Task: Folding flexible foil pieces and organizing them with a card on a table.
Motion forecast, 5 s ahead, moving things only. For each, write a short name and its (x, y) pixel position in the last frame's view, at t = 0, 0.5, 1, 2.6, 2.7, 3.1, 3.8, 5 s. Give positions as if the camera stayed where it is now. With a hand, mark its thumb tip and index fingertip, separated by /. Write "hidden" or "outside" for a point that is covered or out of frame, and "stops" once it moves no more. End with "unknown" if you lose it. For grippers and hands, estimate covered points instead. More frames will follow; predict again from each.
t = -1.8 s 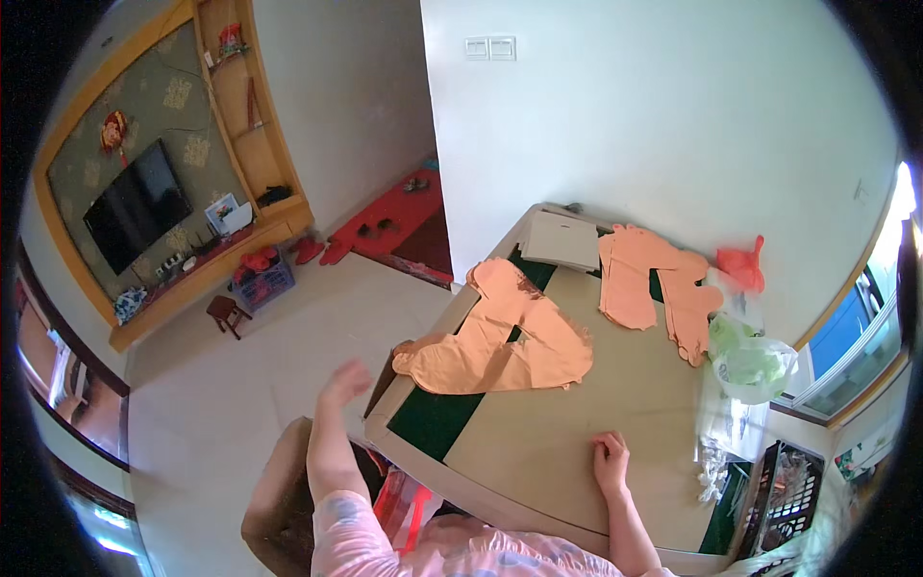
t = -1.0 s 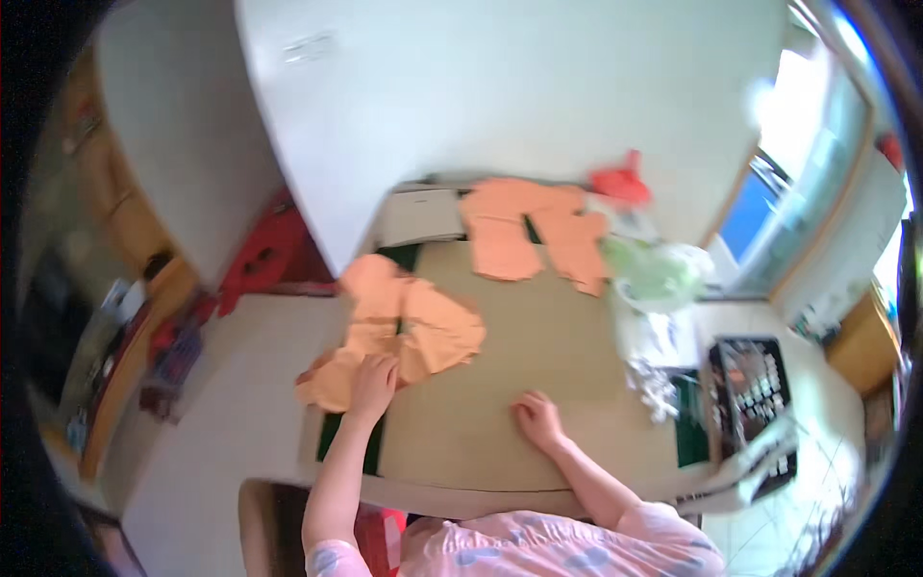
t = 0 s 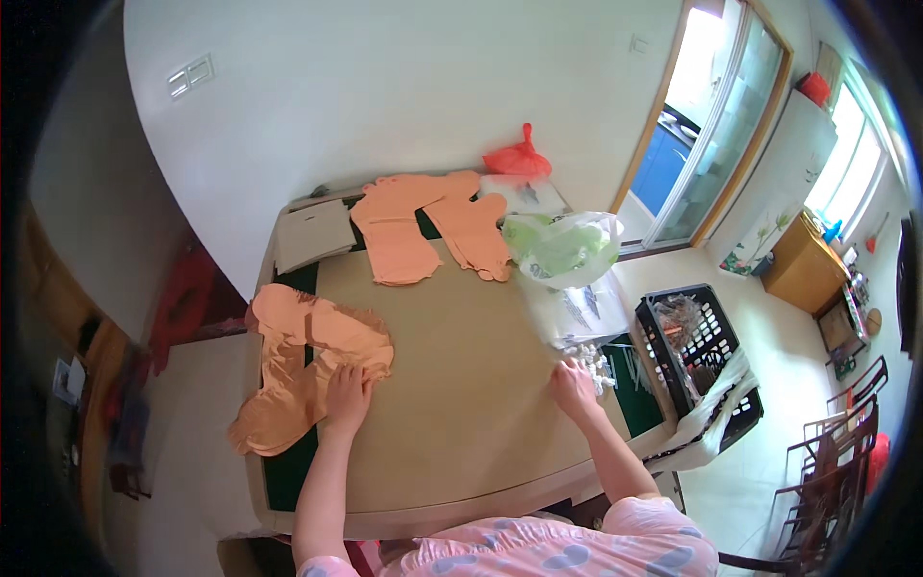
rose-gold foil letter A balloon: (314, 351) (315, 353) (317, 355) (367, 388) (373, 387) (403, 392) (456, 399) (458, 395)
bunch of small white ribbon coils: (591, 366) (591, 366) (591, 366) (587, 368) (589, 367) (587, 367) (585, 406) (585, 406)
left hand: (369, 384)/(359, 369) (369, 388)/(361, 374) (373, 398)/(359, 379) (410, 466)/(409, 454) (414, 470)/(414, 459) (431, 490)/(431, 476) (433, 452)/(438, 428) (421, 425)/(410, 396)
right hand: (554, 376)/(555, 375) (552, 378)/(548, 371) (595, 326)/(597, 318) (600, 378)/(601, 373) (601, 377)/(601, 373) (599, 380)/(605, 379) (605, 373)/(600, 368) (589, 373)/(588, 367)

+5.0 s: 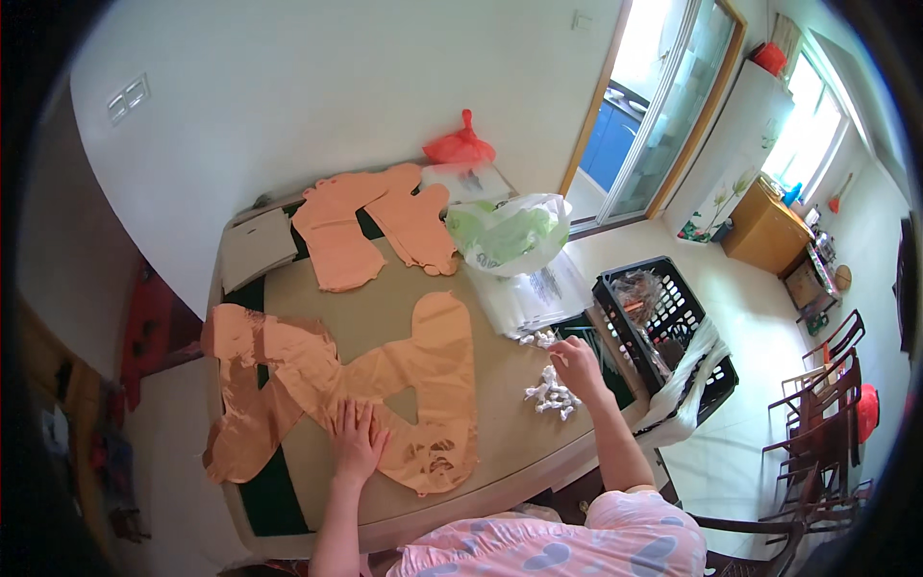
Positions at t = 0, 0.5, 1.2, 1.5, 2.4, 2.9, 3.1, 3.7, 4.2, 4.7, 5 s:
rose-gold foil letter A balloon: (418, 397) (419, 384) (418, 387) (409, 385) (409, 376) (421, 373) (421, 373) (421, 373) (421, 373) (421, 381) (375, 390)
rose-gold branched foil balloon: (412, 218) (412, 218) (412, 218) (412, 218) (412, 218) (408, 218) (411, 219) (419, 193) (473, 103) (419, 236) (429, 349)
left hand: (385, 431)/(370, 404) (382, 412)/(366, 385) (366, 405)/(348, 382) (306, 403)/(282, 386) (341, 389)/(323, 363) (383, 328)/(372, 303) (410, 310)/(401, 288) (437, 284)/(425, 264) unknown
right hand: (550, 360)/(549, 354) (492, 375)/(485, 362) (520, 342)/(512, 333) (443, 365)/(439, 344) (434, 343)/(435, 321) (421, 250)/(426, 235) (419, 240)/(425, 238) (459, 153)/(454, 157) (510, 114)/(502, 114) (456, 295)/(461, 295) (437, 430)/(446, 427)

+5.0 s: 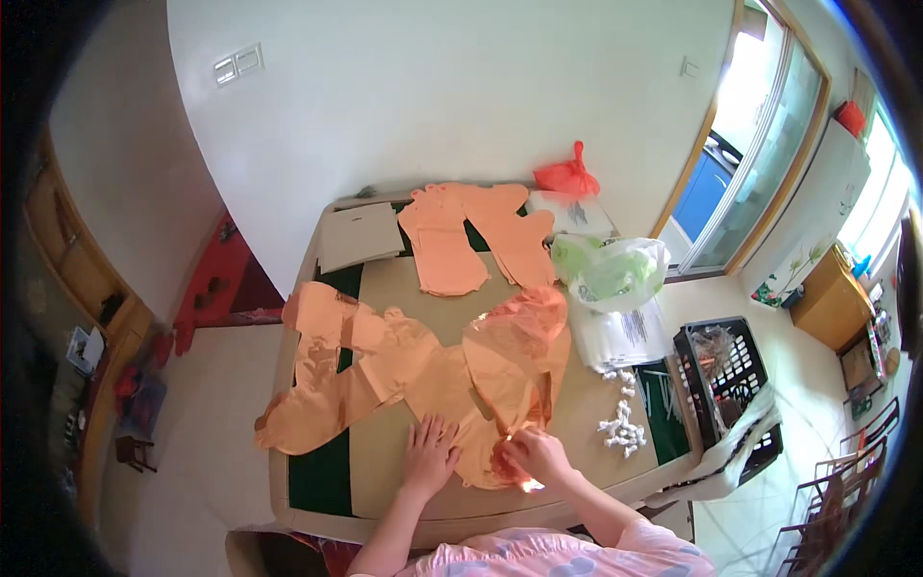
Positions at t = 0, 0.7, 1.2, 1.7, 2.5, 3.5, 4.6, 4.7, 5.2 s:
rose-gold foil letter A balloon: (454, 397) (433, 397) (430, 391) (427, 397) (429, 386) stops
rose-gold branched foil balloon: (515, 368) (502, 383) (497, 382) (496, 384) (497, 399) stops
rose-gold oblong foil balloon: (440, 241) (440, 241) (440, 241) (440, 241) (440, 241) (442, 240) (446, 228) (443, 228) (453, 224)
left hand: (457, 451)/(453, 427) (462, 460)/(456, 435) (451, 452)/(440, 424) (495, 462)/(496, 434) (447, 326)/(449, 311) (456, 297)/(457, 289) (428, 206)/(423, 205) (426, 203)/(422, 201) (420, 184)/(421, 188)
right hand: (508, 446)/(516, 445) (492, 418)/(493, 392) (534, 379)/(540, 355) (547, 385)/(554, 361) (482, 306)/(472, 287) (469, 271)/(466, 271) (478, 223)/(486, 201) (473, 236)/(480, 211) (491, 295)/(489, 284)

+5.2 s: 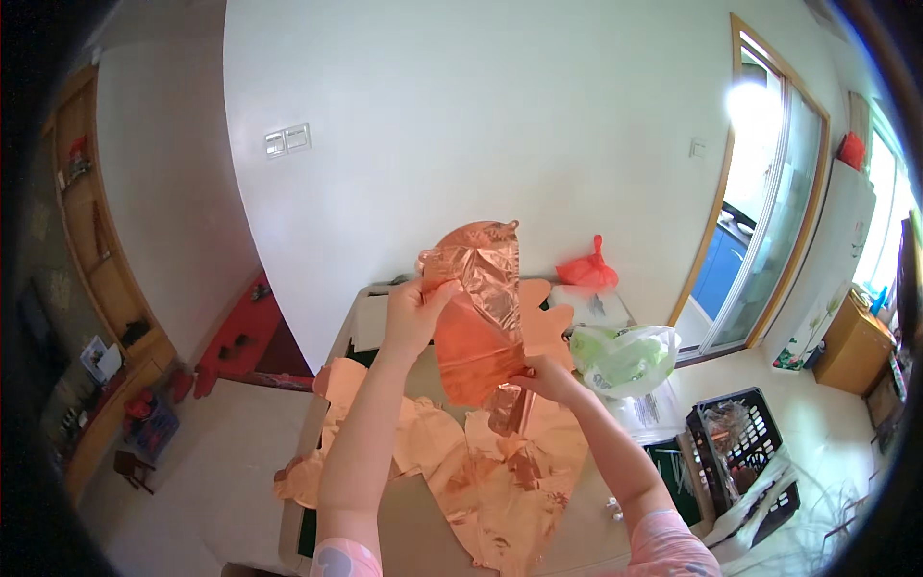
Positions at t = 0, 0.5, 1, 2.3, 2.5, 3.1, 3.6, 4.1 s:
rose-gold foil letter A balloon: (443, 447) (443, 447) (443, 447) (446, 473) stops
rose-gold branched foil balloon: (512, 476) (512, 476) (512, 476) (562, 435) stops
rose-gold oblong foil balloon: (479, 317) (478, 359) (502, 436) (504, 484) stops
left hand: (452, 283)/(452, 285) (436, 300)/(444, 310) (467, 459)/(477, 442) (460, 531)/(461, 514) (479, 527)/(477, 508) (512, 525)/(513, 501) stops
right hand: (511, 381)/(509, 371) (548, 433)/(548, 423) (558, 400)/(551, 391) (548, 484)/(550, 467) (547, 485)/(550, 467) (546, 484)/(548, 466) (546, 486)/(547, 468) (565, 474)/(572, 469)

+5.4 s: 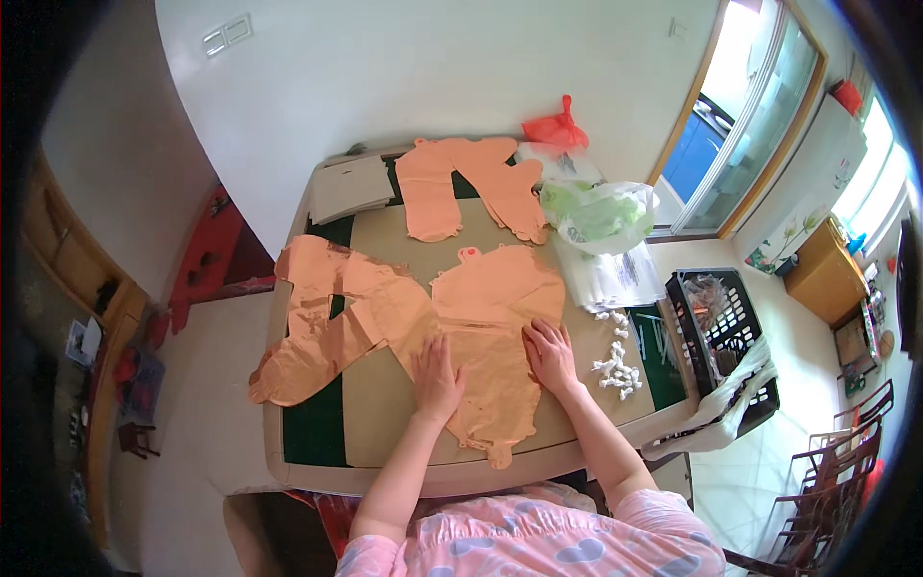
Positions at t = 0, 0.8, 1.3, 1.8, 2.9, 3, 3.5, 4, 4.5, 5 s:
rose-gold foil letter A balloon: (415, 329) (418, 332) (418, 335) (422, 339) (422, 345) (421, 340) (424, 344) stops
rose-gold branched foil balloon: (542, 300) (542, 296) (543, 301) (534, 319) (537, 313) (534, 306) (521, 309) (498, 315) stops
left hand: (462, 366)/(444, 334) (467, 369)/(450, 336) (485, 364)/(475, 334) (499, 376)/(496, 348) (494, 327)/(485, 303) (492, 327)/(484, 302) (495, 328)/(484, 301) (493, 328)/(483, 315) (496, 324)/(488, 299) (495, 326)/(487, 302)
right hand: (528, 344)/(528, 328) (517, 335)/(513, 320) (548, 330)/(555, 319) (547, 321)/(543, 318) (510, 355)/(506, 333) (519, 315)/(521, 297) (530, 254)/(537, 242) (516, 259)/(528, 251) (524, 260)/(533, 258) (523, 261)/(530, 259)

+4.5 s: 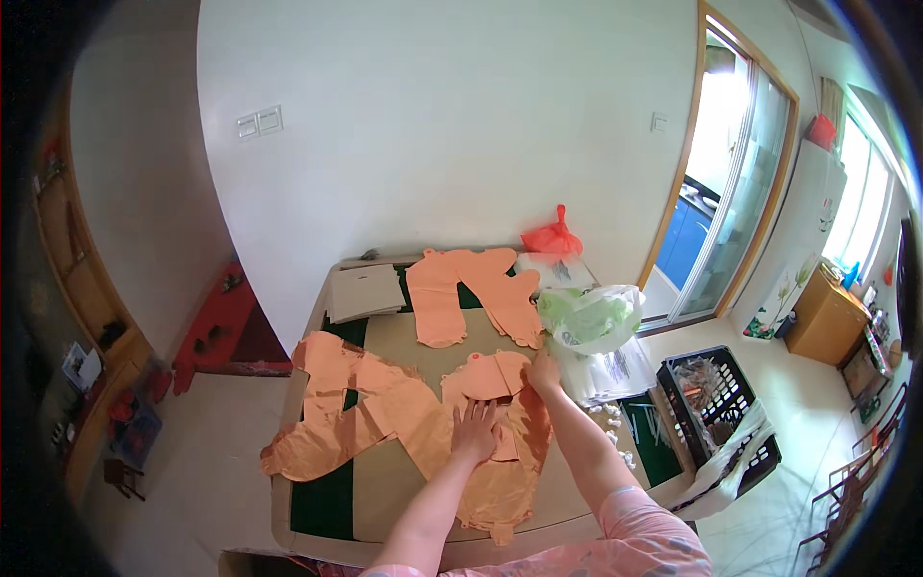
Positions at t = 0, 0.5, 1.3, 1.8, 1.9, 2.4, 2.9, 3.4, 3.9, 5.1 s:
rose-gold foil letter A balloon: (430, 444) (429, 443) (478, 449) stops
rose-gold branched foil balloon: (505, 418) (503, 418) (500, 437) (501, 439) (503, 435) hidden hidden hidden hidden hidden
left hand: (498, 422)/(491, 399) (498, 424)/(490, 402) (500, 422)/(491, 401) (498, 423)/(488, 401) (499, 423)/(488, 400) (496, 424)/(488, 404) (493, 423)/(485, 403) (492, 397)/(490, 388) (488, 388)/(488, 372) (491, 427)/(482, 404)
right hand: (524, 363)/(533, 361) (523, 365)/(530, 362) (510, 412)/(501, 394) (508, 420)/(500, 399) (518, 412)/(513, 391) (500, 422)/(497, 402) (498, 423)/(497, 401) (495, 427)/(494, 405) (495, 430)/(494, 408) (519, 411)/(517, 409)

